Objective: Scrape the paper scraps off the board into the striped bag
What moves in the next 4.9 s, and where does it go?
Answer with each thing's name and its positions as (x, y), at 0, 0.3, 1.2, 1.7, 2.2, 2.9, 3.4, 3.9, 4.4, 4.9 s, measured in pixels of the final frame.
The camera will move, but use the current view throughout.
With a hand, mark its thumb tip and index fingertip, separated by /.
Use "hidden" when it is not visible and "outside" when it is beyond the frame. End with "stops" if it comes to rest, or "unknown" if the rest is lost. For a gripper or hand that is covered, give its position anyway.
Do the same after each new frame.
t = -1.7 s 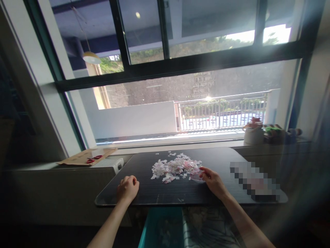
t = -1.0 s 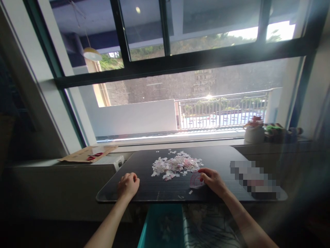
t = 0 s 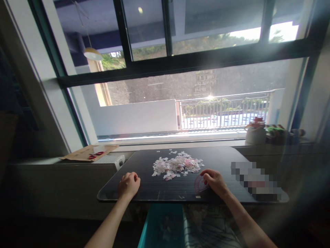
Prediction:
pink transparent protractor: (200, 185) (200, 189) (194, 171) (196, 179) (195, 177) (197, 176) (194, 174) (200, 179) (199, 186) (200, 187)
small white paper scrap: hidden hidden (187, 176) (190, 184) (190, 184) (190, 184) (190, 184) (194, 188) (197, 197) (200, 200)
right hand: (205, 176)/(200, 177) (204, 178)/(199, 181) (198, 171)/(195, 166) (202, 172)/(197, 171) (201, 172)/(197, 169) (202, 171)/(198, 169) (200, 171)/(196, 168) (206, 174)/(202, 172) (204, 178)/(199, 177) (204, 179)/(199, 179)

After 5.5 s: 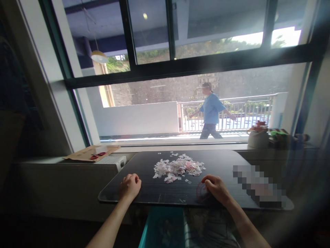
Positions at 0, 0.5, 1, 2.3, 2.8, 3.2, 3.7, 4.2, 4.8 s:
pink transparent protractor: (202, 191) (198, 179) (192, 180) (180, 198) (184, 174) (183, 174) (175, 177) (187, 172) (191, 176)
right hand: (207, 182)/(202, 184) (204, 177)/(201, 174) (198, 178)/(195, 175) (188, 195)/(183, 193) (188, 174)/(185, 170) (187, 177)/(183, 171) (182, 178)/(177, 173) (195, 175)/(191, 169) (196, 178)/(192, 172)

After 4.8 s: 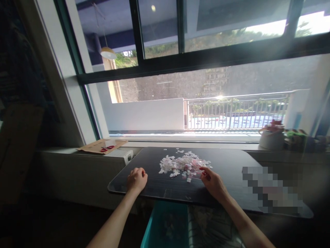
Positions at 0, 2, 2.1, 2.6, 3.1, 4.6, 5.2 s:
pink transparent protractor: (197, 174) (191, 180) (191, 178) (187, 180) (192, 183) (189, 179) (184, 178)
right hand: (202, 176)/(198, 170) (198, 181)/(194, 176) (198, 180)/(194, 175) (193, 181)/(188, 175) (200, 181)/(196, 176) (195, 178)/(193, 173) (190, 180)/(187, 174)

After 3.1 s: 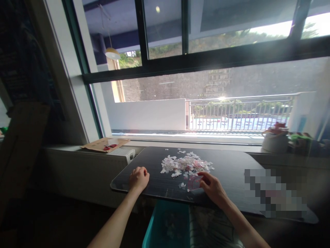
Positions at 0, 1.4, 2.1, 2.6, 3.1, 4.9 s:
pink transparent protractor: (194, 183) (191, 179) (186, 178) (188, 179) (189, 179) (184, 191)
right hand: (202, 181)/(197, 176) (197, 178)/(195, 173) (192, 180)/(189, 173) (195, 179)/(191, 173) (195, 179)/(191, 174) (191, 187)/(186, 182)

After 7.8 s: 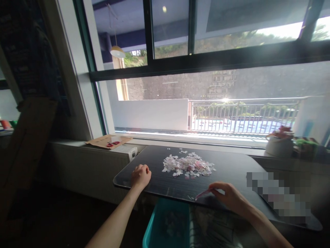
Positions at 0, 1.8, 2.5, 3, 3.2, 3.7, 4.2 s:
pink transparent protractor: (203, 194) (190, 183) (189, 182) (192, 173) (192, 174) (193, 174) (192, 176)
right hand: (210, 189)/(206, 190) (196, 184)/(192, 181) (196, 183)/(191, 180) (198, 175)/(195, 172) (197, 176)/(194, 173) stops

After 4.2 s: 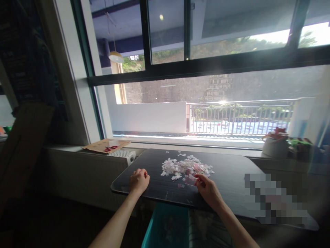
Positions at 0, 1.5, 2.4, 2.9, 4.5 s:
pink transparent protractor: (191, 180) (185, 185) (181, 193) (181, 191) (208, 179)
right hand: (197, 182)/(193, 177) (192, 186)/(189, 182) (190, 192)/(186, 192) (189, 190)/(185, 189) (216, 181)/(212, 175)

